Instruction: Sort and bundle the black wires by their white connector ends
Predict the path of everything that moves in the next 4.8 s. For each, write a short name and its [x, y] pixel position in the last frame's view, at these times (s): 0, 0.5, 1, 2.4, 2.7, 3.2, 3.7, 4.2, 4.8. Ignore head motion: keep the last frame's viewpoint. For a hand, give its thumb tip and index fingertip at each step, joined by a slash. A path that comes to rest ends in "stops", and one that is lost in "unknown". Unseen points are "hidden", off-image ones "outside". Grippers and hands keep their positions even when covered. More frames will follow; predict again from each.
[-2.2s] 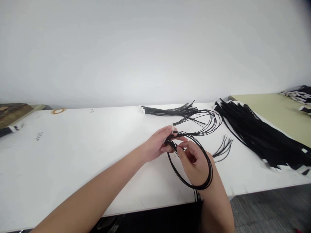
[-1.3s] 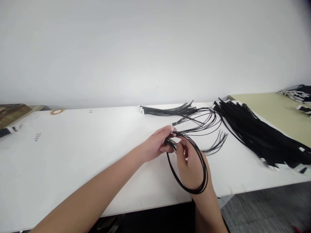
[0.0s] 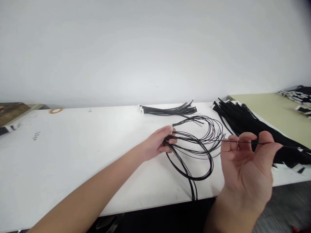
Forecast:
looped black wire harness with white connectors: [190, 143] [191, 144] [191, 148] [189, 158] [190, 159] [189, 159] [190, 139] stops
left hand: [173, 126]/[174, 133] [174, 126]/[175, 134] [176, 129]/[176, 137] [184, 139]/[179, 148] [183, 139]/[182, 148] [183, 138]/[180, 148] [169, 122]/[173, 130] [169, 124]/[173, 134] [171, 125]/[174, 136]
right hand: [280, 143]/[265, 137] [215, 146]/[220, 150] [208, 148]/[213, 153] [192, 146]/[191, 146] [191, 146]/[190, 147] [192, 144]/[189, 145] [213, 139]/[211, 137] [183, 147]/[176, 144] [180, 146]/[176, 140]

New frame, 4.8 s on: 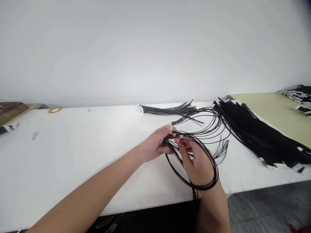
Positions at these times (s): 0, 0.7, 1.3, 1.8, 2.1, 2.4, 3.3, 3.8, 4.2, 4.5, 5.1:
looped black wire harness with white connectors: [192, 139] [191, 138] [189, 139] [191, 144] [190, 142] [190, 142] [189, 137] [192, 142] [194, 147] [192, 145] [190, 139]
left hand: [170, 125]/[174, 136] [169, 124]/[174, 134] [170, 124]/[173, 133] [175, 128]/[175, 137] [173, 126]/[175, 135] [173, 126]/[175, 135] [169, 123]/[173, 131] [172, 127]/[175, 136] [175, 130]/[176, 141] [173, 127]/[175, 138] [170, 125]/[173, 132]
right hand: [180, 146]/[176, 140] [180, 143]/[177, 139] [206, 160]/[209, 155] [211, 142]/[215, 142] [212, 144]/[215, 144] [214, 145]/[217, 144] [207, 147]/[205, 150] [206, 140]/[203, 140] [207, 138]/[205, 138] [211, 137]/[208, 135] [233, 138]/[233, 129]

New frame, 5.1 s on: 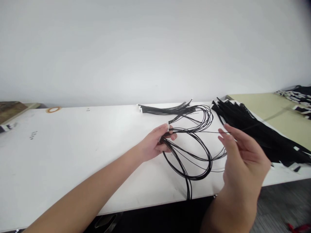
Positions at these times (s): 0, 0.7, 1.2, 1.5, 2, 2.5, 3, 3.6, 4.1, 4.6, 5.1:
looped black wire harness with white connectors: [188, 138] [189, 147] [188, 155] [188, 157] [188, 157] [188, 159] [188, 162] [187, 162] [189, 146] [187, 136] [188, 138]
left hand: [168, 124]/[172, 131] [174, 129]/[174, 138] [177, 133]/[176, 142] [179, 136]/[177, 146] [179, 136]/[178, 146] [180, 137]/[178, 147] [182, 140]/[178, 151] [182, 142]/[180, 152] [172, 128]/[174, 137] [167, 125]/[171, 133] [170, 127]/[173, 136]
right hand: [230, 137]/[230, 129] [211, 149]/[208, 145] [198, 151]/[208, 167] [198, 151]/[209, 167] [196, 152]/[209, 167] [196, 152]/[210, 167] [192, 151]/[204, 165] [187, 149]/[194, 165] [216, 139]/[217, 135] [182, 151]/[181, 155] [179, 150]/[177, 153]

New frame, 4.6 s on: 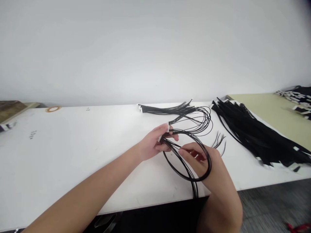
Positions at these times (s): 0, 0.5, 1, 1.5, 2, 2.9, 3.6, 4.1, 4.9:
looped black wire harness with white connectors: [187, 137] [188, 138] [188, 139] [188, 139] [190, 147] [191, 147] [191, 151] [189, 154] [188, 158]
left hand: [168, 125]/[172, 133] [171, 127]/[173, 136] [171, 127]/[173, 136] [171, 126]/[173, 134] [174, 129]/[174, 139] [174, 130]/[175, 137] [178, 134]/[174, 142] [179, 136]/[176, 144] [181, 137]/[179, 146]
right hand: [182, 151]/[181, 155] [180, 150]/[177, 153] [179, 150]/[177, 154] [190, 151]/[190, 152] [259, 143]/[249, 136] [210, 149]/[218, 160] [206, 150]/[213, 160] [208, 146]/[207, 150] [192, 148]/[190, 148]

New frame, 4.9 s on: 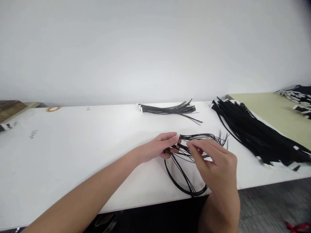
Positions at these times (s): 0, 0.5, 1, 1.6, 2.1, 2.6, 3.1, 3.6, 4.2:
looped black wire harness with white connectors: [188, 157] [188, 158] [189, 157] [188, 158] [188, 157] [190, 143] [189, 135] stops
left hand: [182, 137]/[179, 146] [181, 137]/[180, 147] [180, 138]/[180, 147] [180, 138]/[179, 147] [179, 138]/[178, 146] [172, 127]/[172, 136] [167, 123]/[170, 133] [169, 125]/[172, 135] [169, 125]/[173, 134]
right hand: [193, 147]/[190, 147] [192, 148]/[189, 148] [193, 147]/[189, 147] [192, 146]/[189, 146] [191, 146]/[188, 147] [226, 140]/[233, 135] [185, 147]/[183, 146] [183, 145]/[180, 145] [185, 148]/[185, 149]

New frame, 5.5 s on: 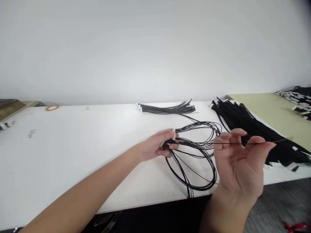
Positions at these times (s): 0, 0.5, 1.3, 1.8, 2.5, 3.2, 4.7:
looped black wire harness with white connectors: [192, 148] [192, 148] [192, 148] [191, 148] [191, 148] [191, 148] [189, 154]
right hand: [271, 143]/[260, 143] [219, 142]/[221, 139] [213, 143]/[216, 144] [209, 146]/[210, 144] [212, 144]/[213, 143] [209, 144]/[210, 142] [196, 149]/[194, 148]

